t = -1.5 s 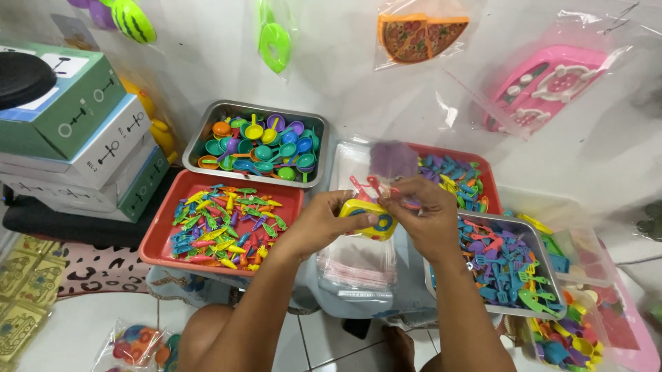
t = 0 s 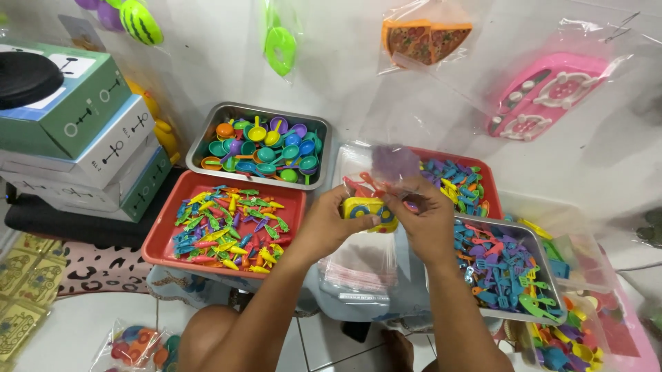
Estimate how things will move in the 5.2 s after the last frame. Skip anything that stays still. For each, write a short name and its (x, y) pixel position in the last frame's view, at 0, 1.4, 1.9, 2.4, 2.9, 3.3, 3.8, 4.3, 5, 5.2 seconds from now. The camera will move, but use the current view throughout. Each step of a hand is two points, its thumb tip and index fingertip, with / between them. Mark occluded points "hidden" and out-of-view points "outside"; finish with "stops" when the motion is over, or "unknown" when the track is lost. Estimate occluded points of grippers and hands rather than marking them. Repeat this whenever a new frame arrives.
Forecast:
yellow toy stove with blue burners: (369, 214) (358, 215) (367, 217) (370, 221) (375, 228) (377, 229) (378, 225) (381, 228) (374, 224) (372, 221)
clear plastic bag: (381, 202) (386, 215) (372, 194) (376, 199) (386, 204) (400, 194) (405, 188) (401, 196) (395, 188) (388, 193)
red toy utensils: (367, 187) (359, 193) (371, 187) (378, 195) (383, 199) (386, 202) (388, 199) (386, 203) (379, 204) hidden
left hand: (375, 226)/(365, 204) (367, 223)/(362, 208) (371, 227)/(366, 201) (368, 239)/(366, 214) (369, 249)/(372, 223) (373, 246)/(375, 219) (376, 241)/(377, 219) (376, 241)/(377, 220) (374, 235)/(377, 211) (375, 230)/(377, 205)
right hand: (382, 199)/(390, 190) (382, 208)/(378, 201) (397, 198)/(393, 189) (400, 200)/(404, 189) (408, 196)/(412, 185) (414, 194)/(415, 194) (416, 197)/(417, 200) (405, 206)/(399, 197) (414, 189)/(402, 188) (407, 200)/(401, 200)

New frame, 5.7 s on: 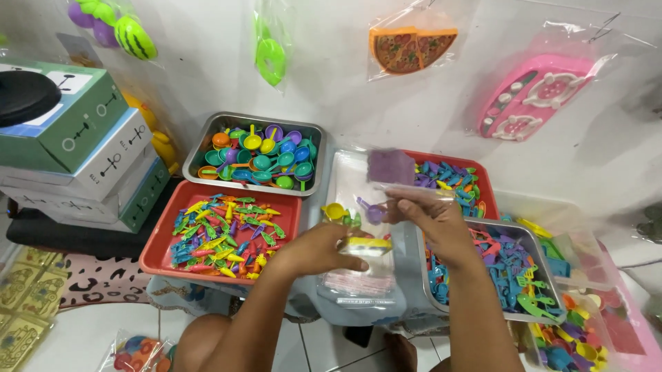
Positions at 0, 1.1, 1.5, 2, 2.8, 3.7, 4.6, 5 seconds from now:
yellow toy stove with blue burners: (365, 246) (336, 235) (339, 239) (362, 248) (364, 256) (363, 253) (369, 242) (362, 240)
clear plastic bag: (391, 215) (347, 196) (351, 190) (378, 198) (379, 211) (378, 208) (379, 196) (374, 201)
yellow toy pot: (334, 212) (369, 191) (379, 185) (446, 214) (435, 186) (388, 206) (367, 193) (365, 197)
left hand: (361, 266)/(362, 241) (354, 194)/(359, 185) (354, 192)/(363, 185) (385, 206)/(392, 199) (393, 219)/(391, 212) (393, 221)/(393, 199) (370, 200)/(372, 177) (366, 196)/(371, 181)
right hand: (400, 204)/(388, 193) (365, 216)/(369, 216) (387, 189)/(390, 188) (446, 207)/(435, 202) (440, 188)/(453, 184) (401, 205)/(409, 180) (396, 196)/(395, 192) (393, 201)/(391, 195)

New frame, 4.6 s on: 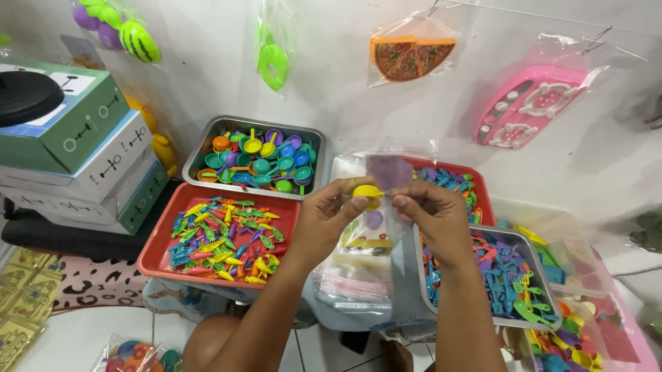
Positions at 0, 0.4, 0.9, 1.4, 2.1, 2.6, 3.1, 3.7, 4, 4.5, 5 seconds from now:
yellow toy stove with blue burners: (368, 244) (362, 241) (360, 249) (336, 227) (335, 239) (347, 243) (352, 243) (358, 243) (317, 201) (311, 204) (327, 217)
clear plastic bag: (379, 198) (374, 203) (371, 206) (358, 204) (355, 205) (388, 200) (400, 208) (370, 210) (336, 183) (316, 185) (334, 192)
yellow toy pot: (366, 195) (364, 199) (352, 241) (324, 202) (327, 218) (343, 228) (356, 238) (347, 216) (294, 181) (289, 184) (312, 195)
purple toy pan: (373, 219) (373, 219) (373, 219) (373, 219) (371, 221) (492, 169) (442, 197) (378, 219) (324, 174) (316, 177) (339, 194)
pair of green toy vegetables: (352, 224) (352, 224) (352, 224) (352, 224) (352, 224) (352, 224) (352, 224) (352, 224) (352, 224) (353, 222) (372, 210)
left hand: (370, 202)/(372, 180) (366, 198)/(370, 184) (372, 218)/(370, 177) (348, 219)/(348, 199) (345, 233)/(347, 217) (354, 243)/(356, 227) (370, 257)/(371, 239) (369, 229)/(369, 212) (320, 184)/(316, 163) (314, 183)/(310, 167) (339, 204)/(337, 182)
right hand: (395, 198)/(394, 195) (392, 203)/(390, 198) (394, 204)/(394, 196) (396, 199)/(391, 191) (370, 225)/(370, 219) (511, 185)/(528, 180) (467, 182)/(450, 175) (390, 213)/(390, 191) (388, 196)/(388, 178) (347, 229)/(364, 218) (373, 204)/(374, 192)

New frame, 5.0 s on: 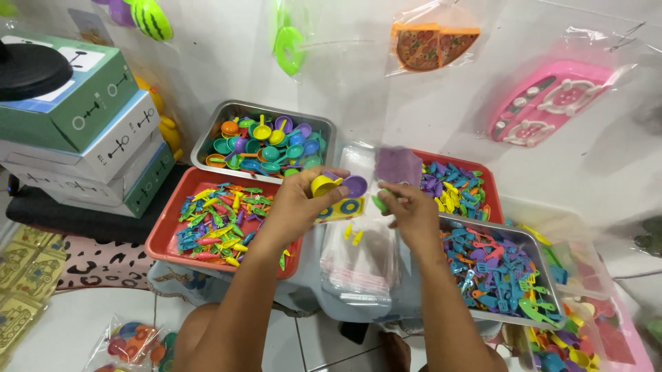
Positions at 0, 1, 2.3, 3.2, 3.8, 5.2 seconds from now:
yellow toy stove with blue burners: (337, 209) hidden (373, 241) (331, 207) (332, 209) (383, 258)
clear plastic bag: (345, 184) (414, 218) (397, 208) (336, 179) (338, 179) (415, 207)
yellow toy pot: (323, 186) (370, 237) (366, 214) (316, 186) (318, 186) (376, 230)
purple toy pan: (354, 186) (400, 249) (402, 223) (347, 184) (350, 185) (414, 245)
pair of green toy vegetables: (381, 204) (521, 204) (400, 202) (338, 165) (342, 167) (409, 228)
pair of yellow toy vegetables: (353, 235) (353, 235) (353, 235) (353, 235) (353, 235) (407, 218)
left hand: (350, 196)/(348, 174) (380, 253)/(387, 238) (384, 231)/(385, 212) (337, 195)/(332, 172) (340, 198)/(336, 175) (392, 250)/(393, 233)
right hand: (380, 197)/(382, 186) (497, 214)/(545, 205) (451, 193)/(455, 166) (365, 239)/(355, 226) (355, 240)/(353, 231) (562, 198)/(551, 155)

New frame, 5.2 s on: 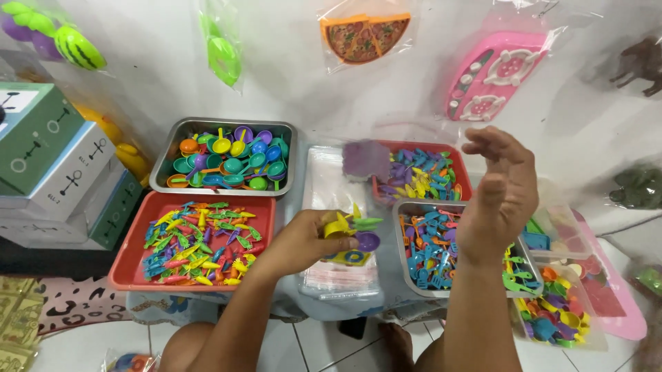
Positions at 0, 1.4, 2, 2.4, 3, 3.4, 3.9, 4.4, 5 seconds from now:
yellow toy stove with blue burners: (345, 256) (331, 236) (333, 234) (353, 235) (347, 203) (340, 203) (351, 214) stops
clear plastic bag: (370, 202) (340, 186) (337, 210) (353, 210) (346, 181) (341, 179) (357, 190) (365, 196) (362, 194)
yellow toy pot: (335, 230) (325, 222) (329, 217) (343, 213) (329, 185) (323, 179) (341, 190) (350, 195) (348, 188)
purple toy pan: (367, 241) (351, 223) (354, 220) (373, 217) (363, 177) (358, 179) (374, 196) (380, 203) (376, 196)
pair of green toy vegetables: (366, 223) (346, 213) (350, 209) (367, 205) (349, 162) (349, 163) (370, 179) (377, 188) (378, 179)
pair of yellow toy vegetables: (349, 216) (335, 208) (341, 206) (356, 198) (336, 156) (338, 154) (359, 170) (371, 180) (366, 173)
left hand: (352, 248)/(354, 231) (314, 189)/(305, 171) (321, 205)/(320, 199) (345, 222)/(333, 179) (342, 215)/(328, 177) (340, 213)/(328, 180) (344, 219)/(337, 189) (346, 227)/(343, 197) (346, 221)/(341, 193)
right hand: (479, 176)/(477, 133) (374, 186)/(381, 168) (370, 196)/(369, 188) (386, 181)/(382, 176) (356, 219)/(359, 188) (356, 215)/(362, 185) (395, 185)/(392, 169) (407, 174)/(400, 177) (406, 173)/(398, 170)

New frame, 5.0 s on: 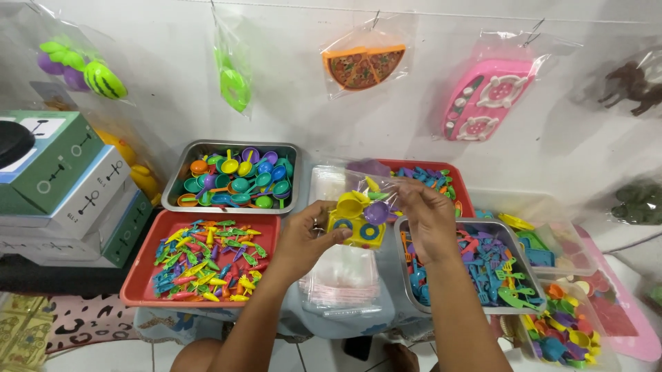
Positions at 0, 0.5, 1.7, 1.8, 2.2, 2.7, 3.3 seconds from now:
yellow toy stove with blue burners: (356, 229) (348, 214) (348, 247) (346, 247) (360, 234) (360, 218) (345, 219)
clear plastic bag: (363, 210) (347, 192) (332, 240) (331, 240) (342, 230) (353, 199) (343, 197)
yellow toy pot: (350, 205) (330, 191) (320, 256) (318, 255) (333, 242) (337, 205) (328, 199)
purple toy pan: (376, 212) (358, 190) (329, 231) (328, 231) (342, 217) (356, 190) (355, 195)
pair of green toy vegetables: (378, 195) (354, 172) (311, 237) (310, 237) (325, 215) (333, 199) (344, 178)
pair of yellow toy vegetables: (366, 190) (342, 165) (305, 238) (304, 238) (318, 218) (332, 181) (337, 172)
left hand: (348, 235)/(343, 209) (344, 220)/(334, 197) (306, 202)/(301, 193) (302, 201)/(296, 186) (335, 238)/(332, 207) (366, 239)/(349, 209) (358, 237)/(338, 217)
right hand: (404, 190)/(396, 187) (363, 225)/(372, 194) (368, 221)/(360, 214) (368, 221)/(361, 213) (375, 206)/(369, 196) (378, 207)/(379, 204) (380, 213)/(367, 209)

